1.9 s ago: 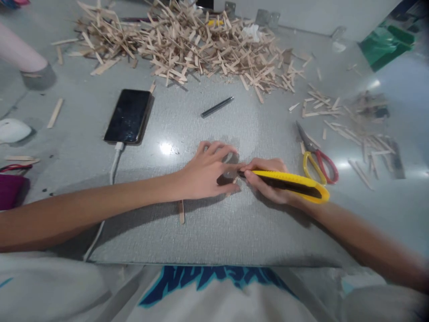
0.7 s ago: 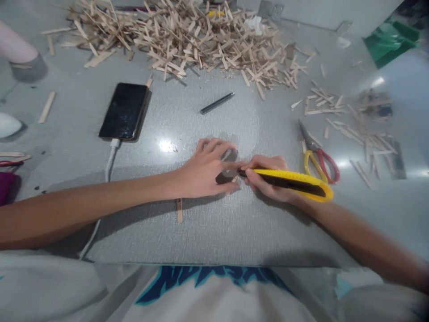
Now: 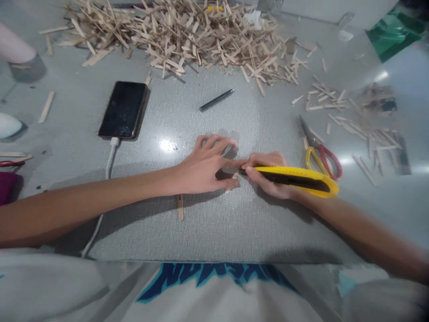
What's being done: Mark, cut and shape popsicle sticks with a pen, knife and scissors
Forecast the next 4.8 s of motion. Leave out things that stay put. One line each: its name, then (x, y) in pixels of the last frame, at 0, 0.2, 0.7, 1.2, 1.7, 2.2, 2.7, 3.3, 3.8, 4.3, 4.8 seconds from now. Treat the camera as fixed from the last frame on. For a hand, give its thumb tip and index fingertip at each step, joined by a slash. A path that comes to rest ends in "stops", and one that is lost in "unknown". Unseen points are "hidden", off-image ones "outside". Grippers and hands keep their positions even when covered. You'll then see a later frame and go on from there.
yellow utility knife: (290, 178) (291, 179) (288, 181) (289, 179) (289, 178) (289, 179) (290, 182) (288, 181) (290, 184) (287, 162) (289, 162)
right hand: (244, 172)/(253, 180) (245, 169)/(251, 178) (245, 173)/(249, 178) (245, 171)/(254, 179) (245, 171)/(251, 177) (244, 172)/(253, 180) (247, 173)/(249, 177) (246, 172)/(249, 179) (246, 172)/(250, 179) (242, 161)/(251, 171) (246, 157)/(254, 170)

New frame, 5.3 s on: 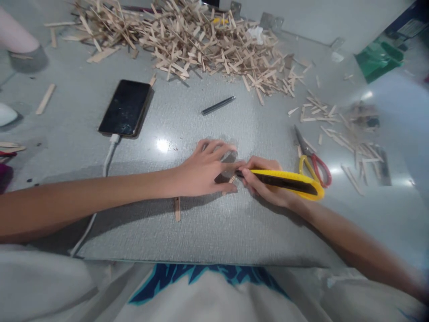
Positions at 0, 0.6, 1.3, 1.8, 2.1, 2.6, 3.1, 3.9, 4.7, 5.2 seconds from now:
yellow utility knife: (282, 181) (279, 185) (270, 170) (279, 165) (269, 177) (267, 178) (266, 177) (262, 185) (273, 173) (266, 180)
wooden popsicle stick: (233, 179) (231, 179) (230, 157) (232, 149) (235, 154) stops
left hand: (236, 189)/(244, 166) (234, 186)/(244, 166) (220, 161)/(221, 162) (231, 158)/(234, 160) (231, 162)/(237, 161) (231, 166)/(237, 163) (231, 166)/(237, 163) (225, 180)/(233, 169) (233, 168)/(237, 164) (233, 170)/(237, 167)
right hand: (240, 172)/(247, 181) (243, 175)/(246, 181) (265, 176)/(268, 170) (272, 176)/(272, 176) (266, 187)/(260, 177) (266, 188)/(259, 175) (266, 187)/(260, 174) (263, 196)/(255, 180) (268, 179)/(260, 173) (266, 190)/(261, 173)

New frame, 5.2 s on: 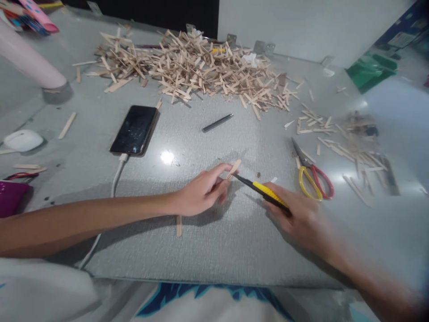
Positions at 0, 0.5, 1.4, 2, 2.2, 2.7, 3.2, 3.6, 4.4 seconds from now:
yellow utility knife: (266, 193) (265, 193) (262, 192) (260, 192) (262, 189) (268, 184) (270, 185) (268, 192) (268, 195)
left hand: (232, 184)/(237, 181) (230, 187)/(234, 181) (229, 189)/(239, 173) (229, 187)/(237, 175) (230, 188)/(238, 175) (230, 184)/(239, 177) (231, 184)/(239, 175) (231, 185)/(240, 174) (229, 194)/(242, 174)

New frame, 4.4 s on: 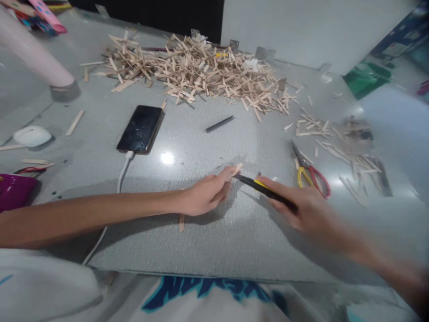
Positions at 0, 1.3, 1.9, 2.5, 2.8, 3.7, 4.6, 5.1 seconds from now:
red and yellow scissors: (306, 167) (306, 167) (306, 167) (306, 167) (306, 167) hidden (315, 174) (293, 215)
wooden popsicle stick: (236, 171) (235, 168) (235, 169) (235, 172) (235, 173) (231, 158) (260, 147) (253, 150)
left hand: (230, 192)/(243, 173) (233, 182)/(239, 178) (232, 184)/(240, 177) (228, 190)/(242, 174) (231, 190)/(241, 177) (230, 162)/(227, 175) (255, 140)/(240, 171) (249, 141)/(236, 168)
right hand: (273, 202)/(255, 183) (266, 193)/(251, 178) (271, 204)/(255, 184) (270, 205)/(253, 183) (265, 198)/(254, 180) unknown

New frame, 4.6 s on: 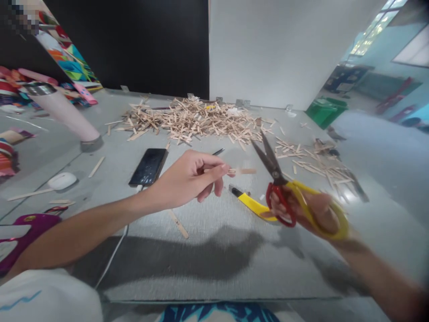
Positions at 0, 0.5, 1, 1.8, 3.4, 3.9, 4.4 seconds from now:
red and yellow scissors: (284, 186) (276, 221) (275, 221) (275, 221) (265, 231) (267, 227) hidden
wooden popsicle stick: (236, 171) (233, 173) (233, 175) (233, 176) (218, 191) (219, 181) (224, 187)
left hand: (231, 167)/(225, 189) (229, 168)/(224, 188) (227, 171)/(223, 187) (227, 172)/(218, 192) (223, 188)/(202, 202) (231, 188)/(215, 203) (232, 183)/(217, 201)
right hand: (329, 207)/(275, 209) (296, 235)/(268, 219) (298, 231)/(266, 224) (304, 230)/(272, 228) (259, 244)/(270, 252) (263, 231)/(275, 253) unknown

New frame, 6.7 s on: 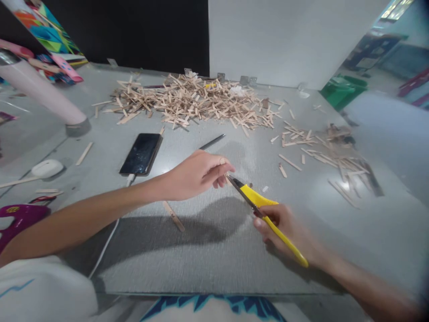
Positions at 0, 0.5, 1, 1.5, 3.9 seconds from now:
red and yellow scissors: (263, 216) (265, 217) (264, 220) (264, 223) (275, 226)
wooden popsicle stick: (226, 174) (224, 181) (216, 190) (221, 181) (231, 180)
left hand: (231, 167)/(234, 178) (231, 171)/(230, 185) (230, 181)/(224, 196) (232, 175)/(234, 186) (224, 181)/(228, 183)

